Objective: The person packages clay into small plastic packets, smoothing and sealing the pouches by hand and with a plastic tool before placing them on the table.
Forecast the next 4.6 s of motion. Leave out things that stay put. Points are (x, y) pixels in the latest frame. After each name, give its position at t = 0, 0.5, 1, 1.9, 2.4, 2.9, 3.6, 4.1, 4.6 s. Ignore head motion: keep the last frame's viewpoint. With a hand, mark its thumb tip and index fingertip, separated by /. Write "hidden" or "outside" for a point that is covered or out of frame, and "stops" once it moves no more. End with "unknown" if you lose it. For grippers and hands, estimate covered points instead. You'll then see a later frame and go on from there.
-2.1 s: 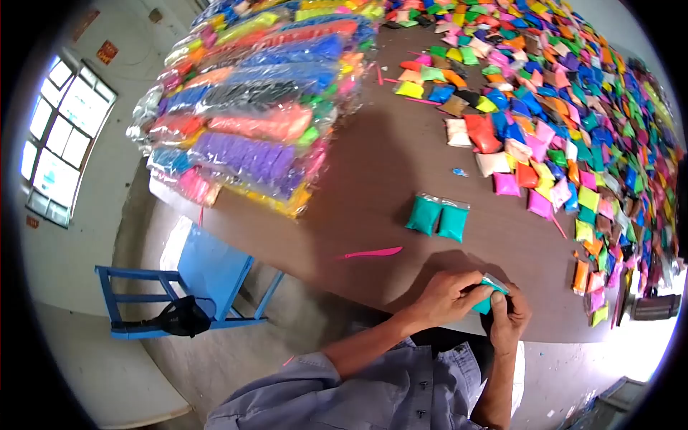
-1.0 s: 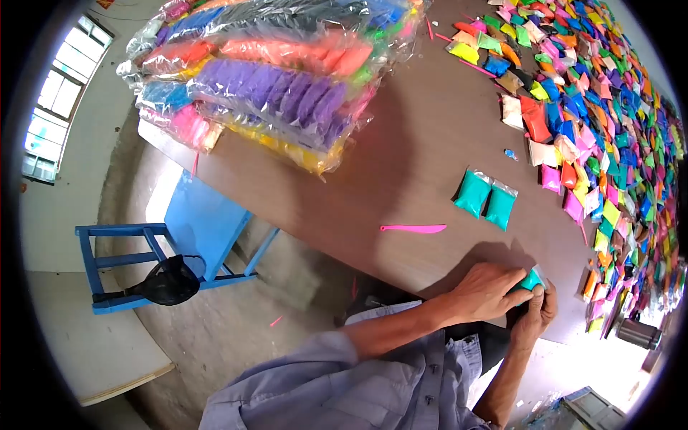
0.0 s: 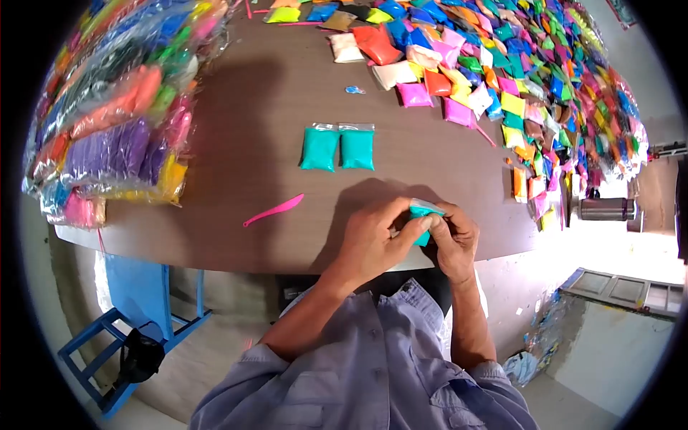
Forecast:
teal clay packet: (423, 223) (419, 231) (422, 225) (421, 206) (425, 207) (427, 219) (418, 225) (422, 221) (426, 218)

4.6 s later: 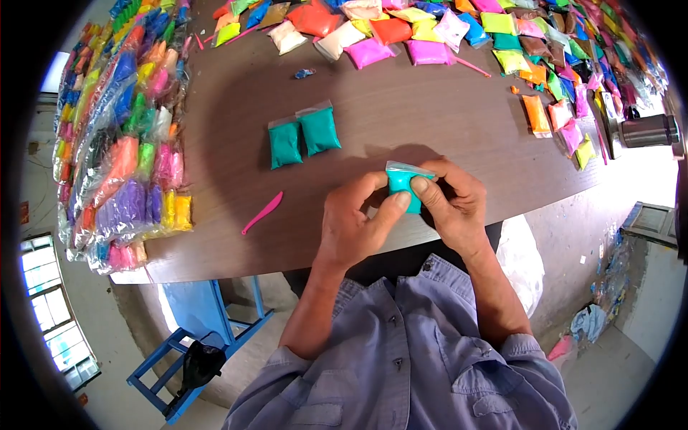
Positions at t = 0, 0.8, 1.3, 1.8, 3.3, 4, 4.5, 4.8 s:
teal clay packet: (406, 186) (399, 192) (401, 186) (406, 185) (408, 186) (401, 199) stops
left hand: (404, 199)/(401, 184) (392, 190)/(384, 194) (397, 192)/(388, 190) (406, 198)/(399, 183) (399, 191)/(397, 182) (394, 200)/(394, 195) (401, 199)/(399, 193) (400, 197)/(394, 198)

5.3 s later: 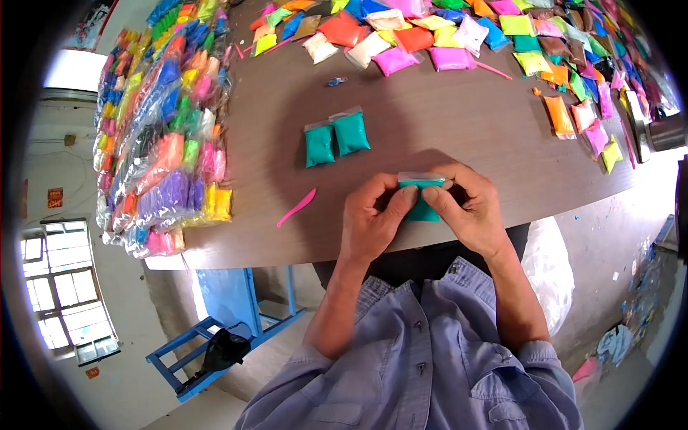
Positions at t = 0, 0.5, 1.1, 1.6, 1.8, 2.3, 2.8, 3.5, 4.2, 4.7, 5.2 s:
teal clay packet: (421, 198) (422, 197) (276, 158) (313, 147) (312, 144) (309, 144) (303, 145) stops
teal clay packet: (527, 44) (527, 44) (527, 44) (527, 44) (527, 44) (527, 44) (527, 44) (527, 44) (525, 40) (581, 34) (458, 165)
teal clay packet: (350, 132) (350, 132) (350, 132) (350, 132) (350, 132) (340, 133) (329, 134) stops
left hand: (411, 193)/(408, 189) (415, 201)/(414, 194) (262, 158)/(267, 158) (305, 138)/(303, 136) (299, 136)/(300, 134) (303, 138)/(298, 135) (287, 140)/(278, 137) (375, 189)/(365, 180) (373, 187)/(364, 179) (374, 189)/(364, 181) (442, 187)/(429, 169)
right hand: (427, 194)/(429, 184) (428, 191)/(429, 180) (432, 183)/(431, 174) (433, 182)/(432, 174) (422, 181)/(416, 169) (351, 151)/(338, 134) (340, 152)/(332, 132) (496, 94)/(492, 85) (526, 46)/(527, 44) (603, 28)/(599, 37) (481, 141)/(482, 141)

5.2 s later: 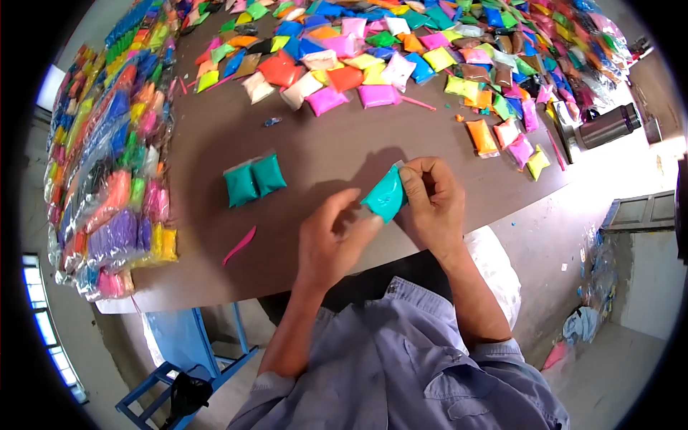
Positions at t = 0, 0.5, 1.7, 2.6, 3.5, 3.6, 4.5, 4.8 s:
teal clay packet: (385, 195) (381, 203) (391, 189) (434, 170) (429, 149) stops
left hand: (371, 216)/(359, 201) (365, 210)/(365, 210) (385, 178)/(382, 174) (428, 144)/(419, 147) (429, 144)/(413, 150) (427, 143)/(413, 148) (428, 146)/(413, 152) (426, 149)/(410, 152)
right hand: (405, 172)/(405, 171) (392, 190)/(391, 188) (412, 184)/(410, 180) (447, 154)/(442, 158) (447, 139)/(438, 154) (446, 139)/(436, 154) (446, 141)/(438, 150) (445, 141)/(438, 146)

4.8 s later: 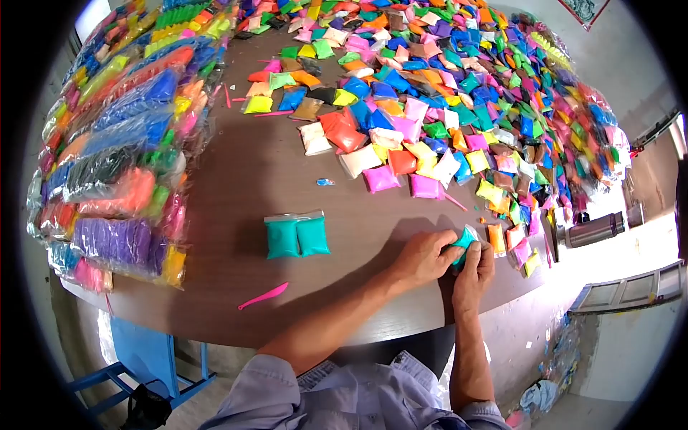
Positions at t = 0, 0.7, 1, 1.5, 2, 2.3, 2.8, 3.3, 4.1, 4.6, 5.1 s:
teal clay packet: (462, 248) (454, 260) (452, 255) (453, 259) (458, 254) (463, 252) (466, 246) (471, 243) (460, 246) (451, 257) (448, 260)
left hand: (463, 249)/(447, 247) (462, 240)/(452, 243) (458, 236)/(450, 237) (461, 241)/(445, 242) (461, 242)/(446, 247) (462, 247)/(446, 248) (464, 249)/(444, 249) (463, 251)/(444, 251) (464, 249)/(458, 245) (460, 240)/(451, 245) (460, 243)/(451, 244)
right hand: (477, 244)/(468, 246) (470, 246)/(462, 252) (468, 246)/(460, 251) (469, 246)/(461, 250) (469, 245)/(461, 250) (479, 244)/(469, 247) (478, 242)/(470, 253) (484, 244)/(475, 242) (471, 247)/(465, 243) (465, 250)/(464, 245) (462, 248)/(459, 247)

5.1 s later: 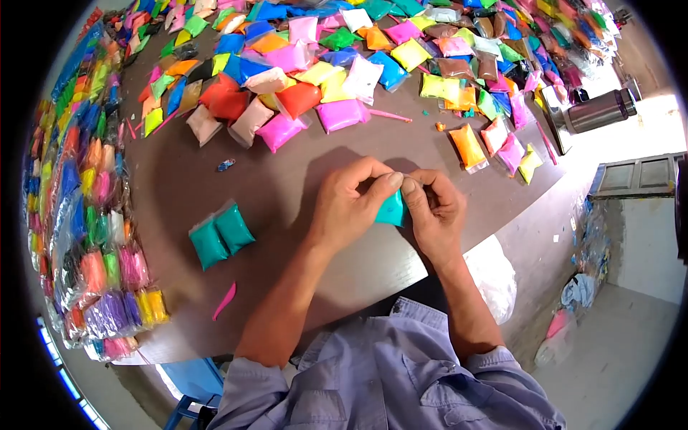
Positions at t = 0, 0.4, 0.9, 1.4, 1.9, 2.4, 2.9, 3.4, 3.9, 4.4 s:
teal clay packet: (391, 205) (394, 191) (393, 196) (394, 197) (392, 200) (388, 197) (398, 223) (394, 238) (430, 233) (426, 237)
pink plastic knife tool: (225, 301) (225, 301) (225, 301) (225, 301) (225, 301) (225, 301) (225, 301) (225, 301) (225, 302) (310, 283)
left hand: (400, 178)/(391, 181) (391, 170)/(388, 174) (397, 179)/(391, 171) (389, 173)/(386, 174) (389, 172)/(384, 178) (382, 176)/(376, 183) (387, 227)/(382, 224) (359, 242)/(359, 230) (223, 306)/(214, 300) (307, 292)/(303, 293)
right hand: (407, 183)/(404, 181) (412, 178)/(411, 182) (407, 178)/(406, 184) (407, 179)/(402, 185) (416, 184)/(409, 184) (414, 185)/(407, 176) (417, 213)/(412, 213) (420, 232)/(416, 233) (451, 237)/(450, 217) (444, 244)/(447, 248)

